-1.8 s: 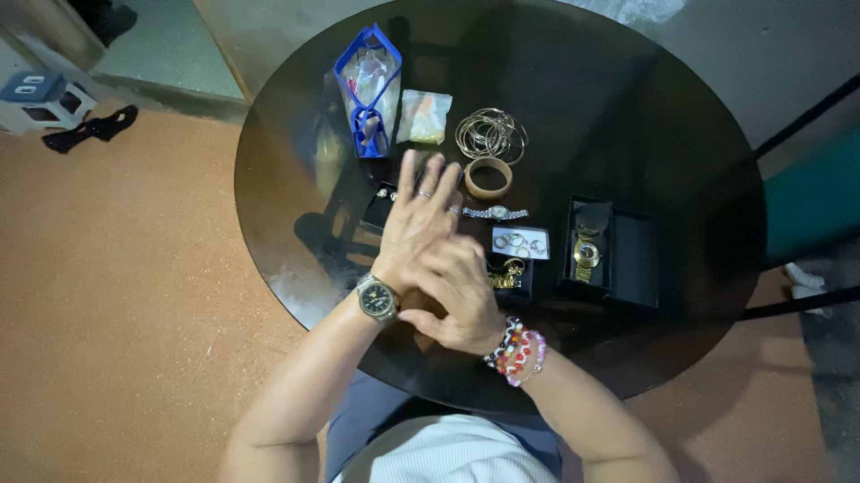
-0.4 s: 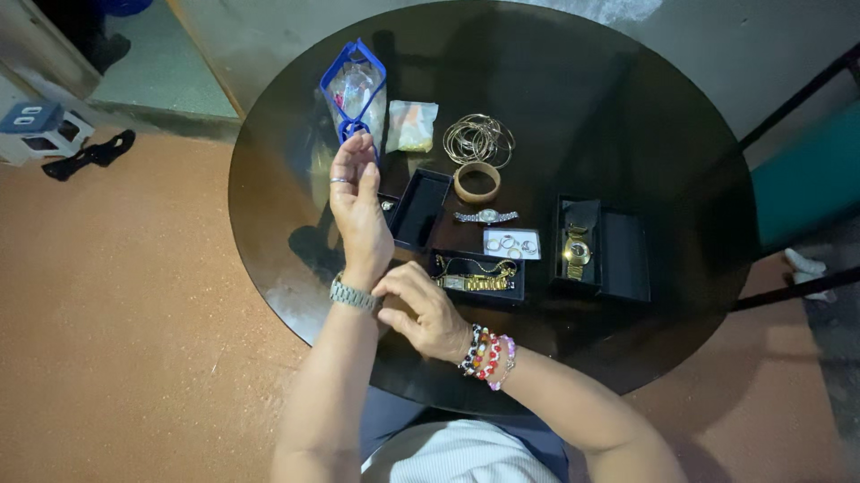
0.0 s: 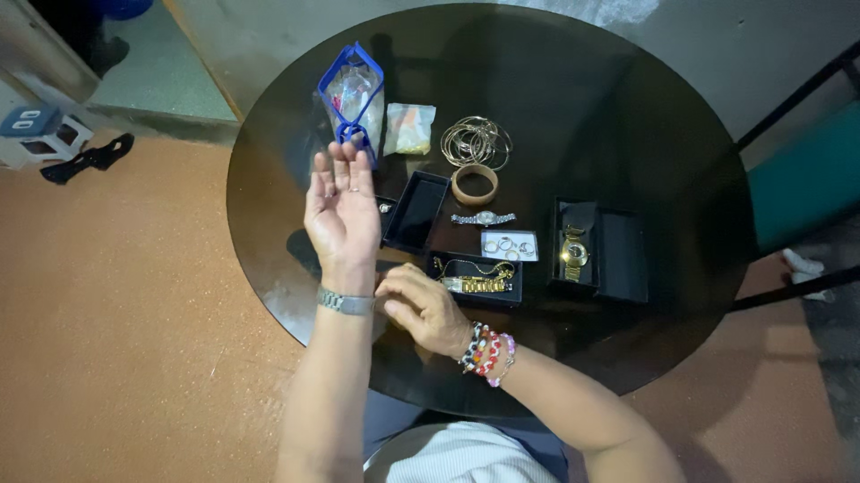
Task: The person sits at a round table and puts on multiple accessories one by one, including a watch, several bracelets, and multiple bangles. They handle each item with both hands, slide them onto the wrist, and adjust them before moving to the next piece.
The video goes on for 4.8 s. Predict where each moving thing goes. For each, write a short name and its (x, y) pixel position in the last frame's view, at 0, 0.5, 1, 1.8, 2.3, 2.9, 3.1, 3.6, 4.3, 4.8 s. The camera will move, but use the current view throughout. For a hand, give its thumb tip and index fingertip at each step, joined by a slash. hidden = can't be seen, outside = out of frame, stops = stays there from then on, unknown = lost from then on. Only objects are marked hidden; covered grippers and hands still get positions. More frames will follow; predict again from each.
black and white beaded bracelet: hidden hidden hidden (559, 250) (581, 286) (551, 272) (529, 260) (472, 262) (531, 167) (536, 185)
left hand: (313, 172)/(320, 158) (424, 234)/(434, 200) (432, 200)/(416, 218) (532, 266)/(541, 247) (553, 306)/(551, 301) (530, 289)/(529, 285) (497, 253)/(501, 249) (474, 223)/(475, 230) (515, 164)/(515, 163) (527, 179)/(522, 179)
right hand: (389, 307)/(383, 292) (367, 356)/(351, 309) (481, 205)/(495, 167) (543, 153)/(533, 148) (525, 191)/(523, 182) (478, 204)/(475, 193) (467, 236)/(463, 227) (479, 290)/(482, 286) (544, 156)/(542, 148) (543, 177)/(542, 172)

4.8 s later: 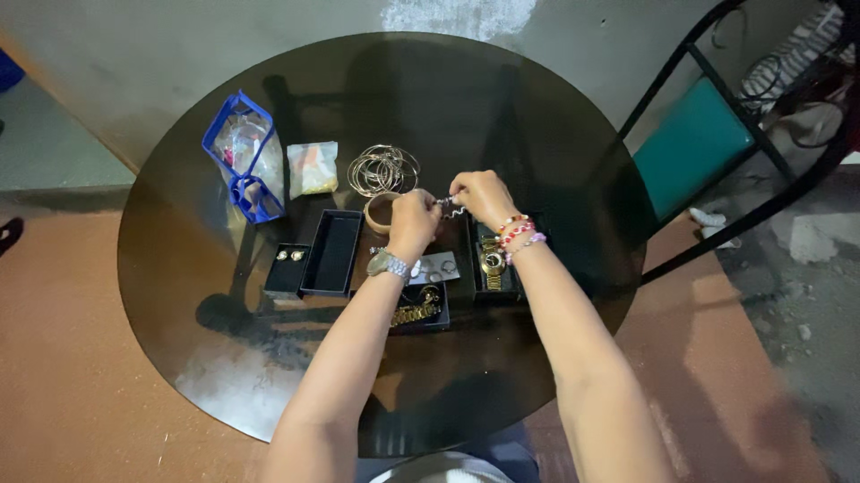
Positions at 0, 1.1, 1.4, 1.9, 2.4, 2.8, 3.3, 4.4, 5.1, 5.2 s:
multicolored beaded bracelet: hidden hidden (525, 238) (502, 250) (418, 223) (421, 222) (452, 192) (459, 212) stops
red and white beaded bracelet: hidden hidden hidden hidden hidden hidden hidden (514, 263) (477, 252) (462, 246)
left hand: (438, 204)/(434, 204) (454, 208)/(460, 200) (501, 254)/(495, 236) (478, 257)/(478, 256) (413, 209)/(411, 228) (409, 203)/(422, 208) (434, 196)/(431, 187) (504, 278)/(499, 267) (457, 247)/(457, 243) (439, 230)/(440, 223)
right hand: (455, 198)/(453, 194) (466, 168)/(457, 153) (466, 158)/(460, 147) (424, 200)/(416, 196) (421, 238)/(422, 240) (430, 220)/(423, 212) (456, 187)/(451, 180) (453, 185)/(447, 178) (410, 221)/(410, 214) (409, 220)/(414, 219)

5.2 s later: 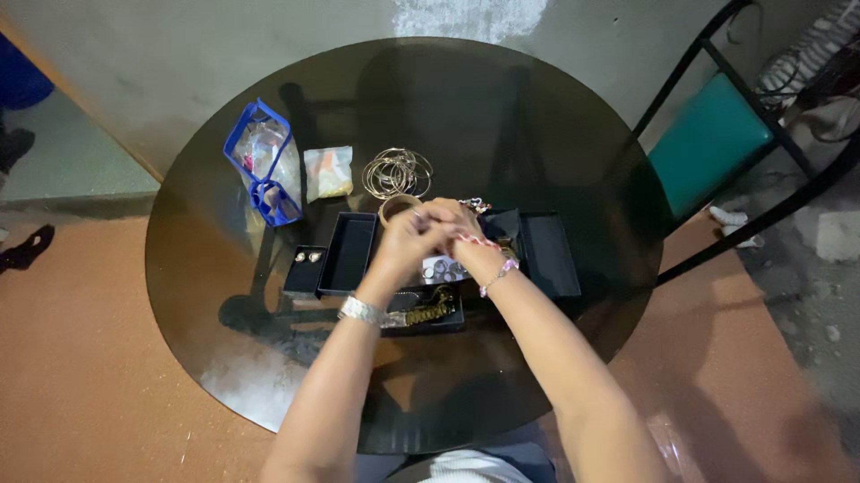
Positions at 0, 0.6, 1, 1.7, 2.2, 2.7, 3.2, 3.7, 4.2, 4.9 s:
red and white beaded bracelet: (476, 241) (478, 238) (448, 235) (460, 183) (465, 196) (468, 193) (460, 192) stops
pink and purple beaded bracelet: hidden hidden hidden hidden hidden hidden hidden (538, 272) (499, 249) (459, 244)
left hand: (452, 226)/(454, 219) (448, 233)/(447, 213) (437, 217)/(440, 208) (450, 194)/(453, 176) (455, 200)/(459, 190) (466, 216)/(477, 208) (489, 243)/(484, 238) (525, 291)/(516, 285) (463, 239)/(463, 250) (451, 220)/(442, 239)
right hand: (422, 218)/(428, 217) (426, 229)/(420, 219) (441, 259)/(441, 267) (460, 184)/(452, 174) (471, 197)/(465, 186) (517, 204)/(506, 199) (464, 177)/(458, 163) (470, 182)/(466, 174) (427, 218)/(422, 218) (451, 294)/(446, 279)

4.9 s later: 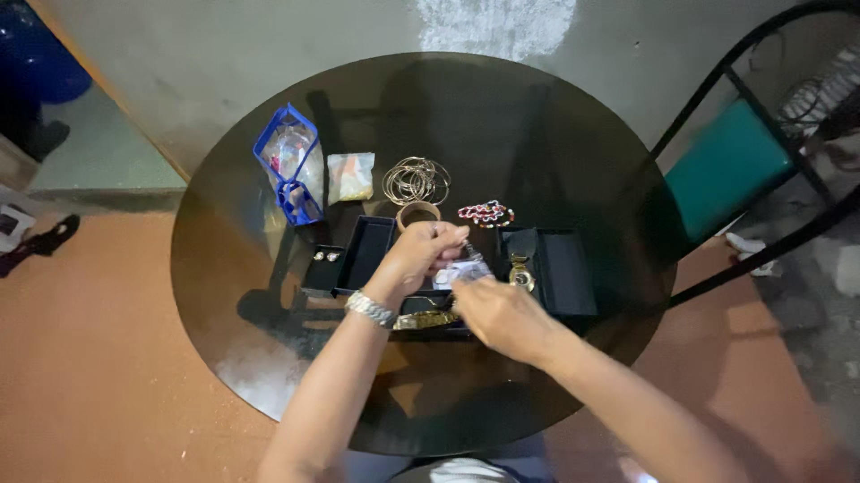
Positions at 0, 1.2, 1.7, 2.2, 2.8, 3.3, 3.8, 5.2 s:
pink and purple beaded bracelet: (472, 255) (481, 206) (484, 211) (487, 226) stops
wide wooden bangle: (418, 216) (418, 216) (418, 216) (423, 207) (428, 197) (427, 229) (459, 281) hidden
left hand: (465, 232)/(455, 251) (474, 203)/(471, 199) (473, 207)/(478, 203) (442, 221)/(446, 213) (412, 212)/(416, 210) (405, 234)/(410, 210) (472, 294)/(475, 256) (393, 254)/(394, 222)
right hand: (463, 303)/(459, 288) (486, 207)/(483, 200) (494, 209)/(489, 204) (497, 204)/(489, 200) (459, 212)/(452, 205) (412, 244)/(402, 232) (407, 246)/(408, 192) (394, 238)/(396, 235)

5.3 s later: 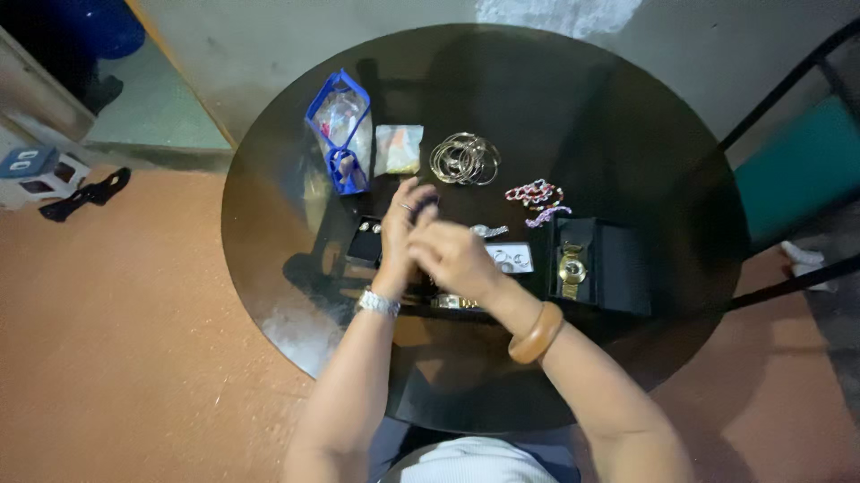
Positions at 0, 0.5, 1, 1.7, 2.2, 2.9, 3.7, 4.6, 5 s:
thin metal bangle: hidden hidden hidden (475, 159) (477, 162) (457, 195) (445, 212) (466, 209) (495, 230)
left hand: (435, 208)/(432, 184) (344, 191)/(343, 183) (355, 190)/(357, 183) (384, 196)/(388, 190) (380, 196)/(384, 190) (399, 187)/(425, 176) (419, 194)/(453, 188) (451, 216)/(467, 202) (475, 231)/(490, 229)
right hand: (414, 249)/(413, 240) (517, 183)/(491, 185) (491, 195)/(487, 196) (471, 181)/(473, 178) (473, 186)/(471, 180) (477, 174)/(476, 172) (468, 196)/(465, 184) (437, 206)/(441, 152) (444, 193)/(464, 141)

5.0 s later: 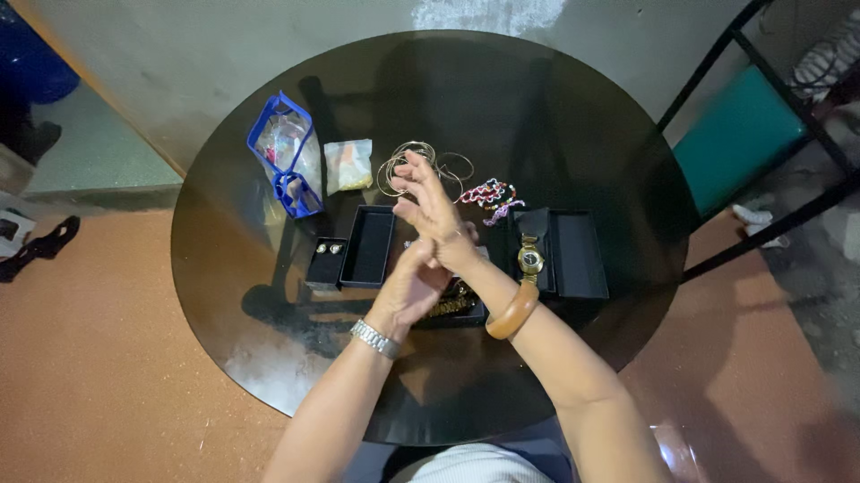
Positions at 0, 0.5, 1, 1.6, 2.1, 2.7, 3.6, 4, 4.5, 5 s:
thin metal bangle: (450, 237) (487, 254) hidden hidden hidden hidden hidden hidden hidden hidden
thin metal bangle: hidden hidden (446, 190) (440, 170) (428, 213) (411, 228) (385, 220) (423, 232) (452, 252) hidden
thin metal bangle: (454, 166) (454, 166) (454, 166) (454, 166) (454, 166) (454, 166) (454, 166) (454, 166) (454, 166) (424, 183)
left hand: (429, 242)/(447, 237) (475, 259)/(485, 245) (324, 211)/(340, 196) (346, 211)/(350, 196) (402, 233)/(408, 225) (427, 259)/(393, 188) (392, 233)/(383, 192) (408, 244)/(423, 225) (441, 263)/(463, 241) (359, 210)/(367, 199)
right hand: (395, 208)/(409, 153) (417, 161)/(411, 144) (440, 192)/(441, 188) (452, 162)/(450, 165) (442, 191)/(439, 191) (422, 227)/(417, 227) (409, 221)/(400, 217) (397, 226)/(378, 183) (378, 202)/(386, 152) (425, 166)/(421, 163)

